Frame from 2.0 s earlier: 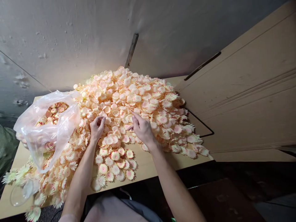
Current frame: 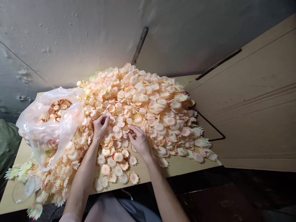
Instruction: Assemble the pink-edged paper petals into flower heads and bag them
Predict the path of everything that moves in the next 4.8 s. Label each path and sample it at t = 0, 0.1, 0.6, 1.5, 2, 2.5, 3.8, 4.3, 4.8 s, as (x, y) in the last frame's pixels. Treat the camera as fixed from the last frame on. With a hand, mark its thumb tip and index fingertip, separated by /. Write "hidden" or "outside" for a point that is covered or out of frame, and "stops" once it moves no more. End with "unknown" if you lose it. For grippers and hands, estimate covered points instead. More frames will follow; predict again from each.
small stack of pink-edged paper petals: (108, 115) (108, 115) (108, 115) (108, 115) (107, 115) (107, 115) (107, 115) (114, 120) (117, 124)
left hand: (109, 117)/(110, 119) (109, 117)/(110, 119) (109, 117)/(110, 120) (109, 117)/(110, 120) (109, 117)/(109, 120) (109, 117)/(110, 120) (109, 117)/(109, 119) (114, 120)/(113, 119) (115, 123)/(115, 121)
right hand: (130, 132)/(126, 129) (131, 133)/(127, 129) (134, 137)/(128, 131) (135, 128)/(132, 122) (139, 125)/(139, 121) (127, 130)/(123, 121) (117, 139)/(114, 139) (126, 127)/(123, 124) (123, 129)/(120, 127)

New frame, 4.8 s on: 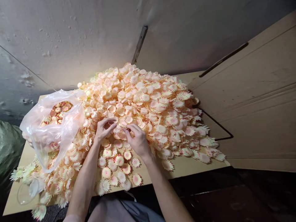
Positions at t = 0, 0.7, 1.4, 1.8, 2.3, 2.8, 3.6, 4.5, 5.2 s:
small stack of pink-edged paper petals: (117, 125) (108, 118) (108, 116) (108, 117) (108, 118) (109, 118) (114, 119) (114, 116) (112, 119)
left hand: (116, 124)/(116, 122) (111, 119)/(109, 118) (110, 119)/(109, 117) (110, 119)/(110, 122) (110, 119)/(109, 122) (109, 118)/(109, 123) (116, 122)/(114, 120) (114, 120)/(115, 118) (111, 118)/(111, 121)
right hand: (124, 130)/(121, 128) (121, 157)/(121, 137) (162, 165)/(158, 158) (167, 163)/(163, 159) (138, 207)/(130, 205) (146, 205)/(144, 216) (114, 116)/(114, 117) (117, 117)/(115, 115) (115, 120)/(116, 118)

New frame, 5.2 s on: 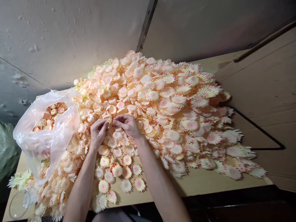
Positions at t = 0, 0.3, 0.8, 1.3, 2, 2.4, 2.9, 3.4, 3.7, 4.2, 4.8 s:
small stack of pink-edged paper petals: (110, 122) (110, 122) (110, 124) (110, 122) (110, 122) (109, 122) (110, 121) (111, 122) (112, 121) (112, 121) (100, 117)
left hand: (108, 122)/(109, 125) (108, 121)/(109, 123) (111, 124)/(108, 124) (109, 123)/(109, 123) (109, 122)/(108, 121) (110, 123)/(109, 121) (110, 123)/(108, 121) (113, 124)/(110, 124) (112, 124)/(111, 124) (111, 124)/(111, 124) (99, 120)/(98, 122)
right hand: (113, 124)/(114, 121) (113, 124)/(114, 120) (113, 122)/(112, 119) (113, 123)/(113, 119) (113, 124)/(113, 120) (112, 125)/(113, 120) (112, 123)/(113, 120) (113, 123)/(114, 119) (114, 122)/(115, 120) (114, 120)/(116, 119) (118, 117)/(121, 117)

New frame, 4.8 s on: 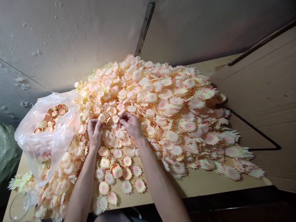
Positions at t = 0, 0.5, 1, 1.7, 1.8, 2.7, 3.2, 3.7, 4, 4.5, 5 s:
small stack of pink-edged paper petals: (100, 119) (108, 123) (112, 123) stops
left hand: (100, 122)/(99, 124) (105, 124)/(108, 125) (112, 125)/(112, 125) (111, 124)/(111, 126) (111, 123)/(110, 125) (112, 125)/(112, 126) (113, 125)/(113, 126) (113, 125)/(113, 126) (114, 127)/(113, 125) (113, 126)/(113, 125) (112, 124)/(112, 126)
right hand: (118, 119)/(121, 118) (115, 122)/(117, 120) (115, 123)/(117, 121) stops

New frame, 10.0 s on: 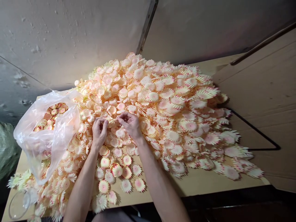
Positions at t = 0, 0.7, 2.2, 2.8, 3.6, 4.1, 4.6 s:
small stack of pink-edged paper petals: (107, 120) (112, 118) (102, 118) stops
left hand: (106, 120)/(106, 123) (109, 123)/(110, 119) (100, 122)/(100, 115) stops
right hand: (118, 119)/(120, 118) (116, 121)/(115, 119) (109, 134)/(107, 127) (109, 136)/(107, 135) (112, 126)/(107, 122) (111, 126)/(106, 120) (108, 130)/(108, 125)

